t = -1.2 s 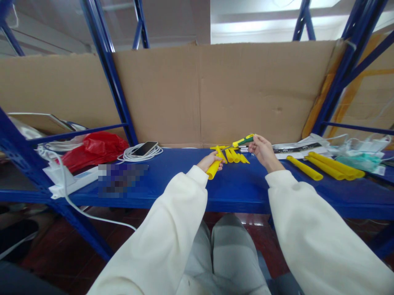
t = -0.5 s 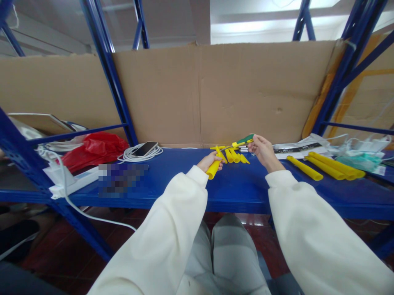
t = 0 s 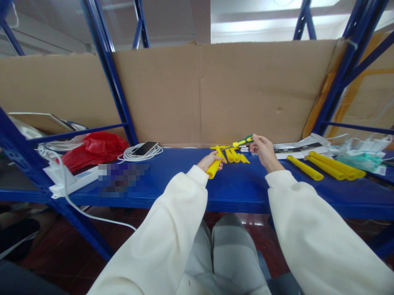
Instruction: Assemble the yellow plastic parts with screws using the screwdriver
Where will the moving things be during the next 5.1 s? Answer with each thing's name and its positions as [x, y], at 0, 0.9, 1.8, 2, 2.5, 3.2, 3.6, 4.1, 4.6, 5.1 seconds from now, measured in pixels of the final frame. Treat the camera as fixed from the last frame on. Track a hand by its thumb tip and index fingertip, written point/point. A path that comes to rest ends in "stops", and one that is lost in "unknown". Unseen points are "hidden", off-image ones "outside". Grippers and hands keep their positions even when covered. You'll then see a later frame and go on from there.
green and yellow screwdriver: [241, 143] [243, 144] [243, 143] [242, 142] [243, 143] [236, 159] [235, 164] stops
left hand: [222, 160]/[222, 150] [223, 160]/[220, 150] [223, 158]/[219, 146] [223, 156]/[218, 143] [218, 154]/[212, 141] [219, 158]/[213, 149] [220, 157]/[214, 149] [224, 159]/[220, 151] [221, 157]/[223, 153] [218, 157]/[221, 155]
right hand: [251, 132]/[253, 139] [253, 130]/[259, 141] [254, 130]/[254, 140] [254, 129]/[255, 139] [252, 132]/[256, 139] [242, 152]/[240, 154] [237, 160]/[238, 158] [239, 160]/[239, 159] [242, 158]/[242, 156] [246, 150]/[247, 145]

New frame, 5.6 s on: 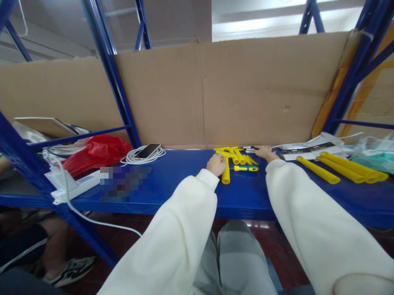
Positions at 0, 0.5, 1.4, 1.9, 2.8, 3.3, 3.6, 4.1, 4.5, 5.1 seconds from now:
yellow plastic scraper with blade: [226, 168] [226, 168] [226, 168] [226, 168] [226, 168] [226, 169] [226, 170] [202, 153] [201, 153] [207, 154]
black and white card sleeve: [252, 149] [247, 141] [231, 152] [230, 139] [233, 146] [236, 144] [236, 144] [237, 146] [237, 148] [235, 151]
left hand: [223, 159]/[226, 158] [222, 154]/[224, 151] [222, 153]/[224, 155] [220, 152]/[222, 152] [218, 154]/[221, 153] unknown
right hand: [251, 149]/[253, 146] [252, 143]/[250, 140] [237, 156]/[234, 153] [241, 151]/[242, 148] [238, 150]/[242, 152] [241, 147]/[246, 150] [240, 147]/[246, 150] [242, 143]/[248, 150] [243, 145]/[250, 151] [240, 146]/[247, 152]

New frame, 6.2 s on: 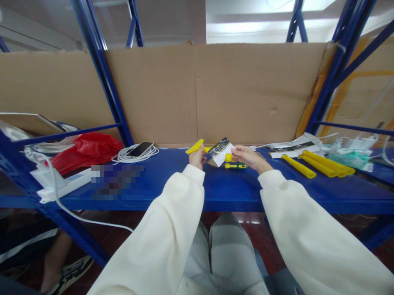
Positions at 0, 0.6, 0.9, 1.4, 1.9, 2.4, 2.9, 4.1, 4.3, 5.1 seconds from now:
yellow plastic scraper with blade: [207, 150] [217, 154] [224, 160] [226, 159] [230, 160] [231, 162] [231, 163] [226, 156] [239, 148] [295, 159]
black and white card sleeve: [221, 152] [218, 154] [219, 153] [221, 151] [222, 151] [221, 154] [218, 156] [213, 151] [228, 142] [282, 152]
left hand: [205, 142]/[205, 146] [207, 147]/[209, 147] [209, 144]/[214, 147] [212, 143]/[214, 145] [215, 143]/[216, 149] [219, 153]/[215, 152] [214, 155]/[210, 149] [205, 151]/[203, 147] stops
right hand: [228, 149]/[233, 153] [226, 152]/[229, 153] [226, 152]/[229, 154] [228, 150]/[231, 152] [229, 149]/[231, 151] [227, 152]/[229, 149] [226, 156]/[226, 149] [226, 161]/[215, 158] [242, 153]/[232, 149] [292, 154]/[286, 153]

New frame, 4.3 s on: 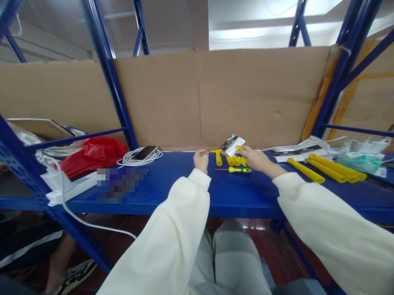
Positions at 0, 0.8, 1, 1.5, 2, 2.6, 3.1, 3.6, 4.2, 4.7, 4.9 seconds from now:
yellow plastic scraper with blade: [244, 152] [302, 163] [308, 165] stops
black and white card sleeve: [232, 145] [288, 155] [291, 154] stops
left hand: [207, 155]/[207, 151] [208, 155]/[208, 151] [209, 155]/[209, 151] [215, 163]/[212, 158] [214, 164]/[213, 160] [213, 168]/[209, 161] [219, 161]/[219, 154] [215, 163]/[216, 156] [219, 165]/[217, 161] [221, 165]/[220, 161] [222, 166]/[220, 161]
right hand: [246, 157]/[236, 152] [298, 158]/[292, 156] [258, 150]/[253, 150] [220, 163]/[215, 160] [218, 168]/[207, 166] [224, 161]/[218, 162] unknown

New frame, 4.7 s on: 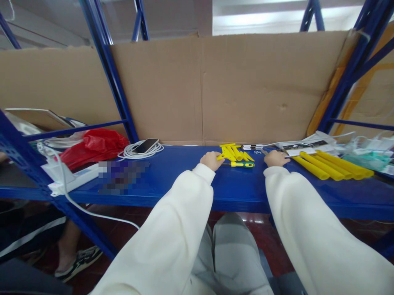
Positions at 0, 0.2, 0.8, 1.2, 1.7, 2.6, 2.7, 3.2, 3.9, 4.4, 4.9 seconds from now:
metal scraper blade: [266, 153] [266, 153] [259, 140] [226, 150] [229, 150] [228, 151] [229, 150] [228, 150] [229, 156] stops
yellow plastic clamp plate: [249, 157] [249, 157] [249, 157] [249, 157] [249, 157] [249, 157] [249, 157] [249, 157] [249, 157] [249, 155] [251, 148]
right hand: [267, 154]/[270, 154] [265, 153]/[270, 153] [262, 146]/[261, 146] [234, 152]/[234, 154] [232, 152]/[234, 153] [232, 154]/[235, 157] [231, 154]/[234, 157] [230, 154]/[233, 157] [251, 155]/[249, 155] [248, 158]/[250, 157] [253, 145]/[252, 146]

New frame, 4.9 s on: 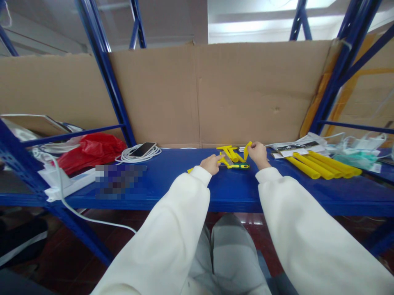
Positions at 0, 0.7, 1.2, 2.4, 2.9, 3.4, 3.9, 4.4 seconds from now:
yellow plastic clamp plate: [247, 150] [234, 150] [226, 158] [227, 160] [228, 158] [228, 159] stops
right hand: [249, 147]/[248, 148] [232, 151]/[235, 150] [224, 155]/[228, 158] [223, 157]/[227, 153] [224, 151]/[229, 156] [226, 151]/[228, 156] [253, 158]/[249, 154] [250, 155]/[249, 152]

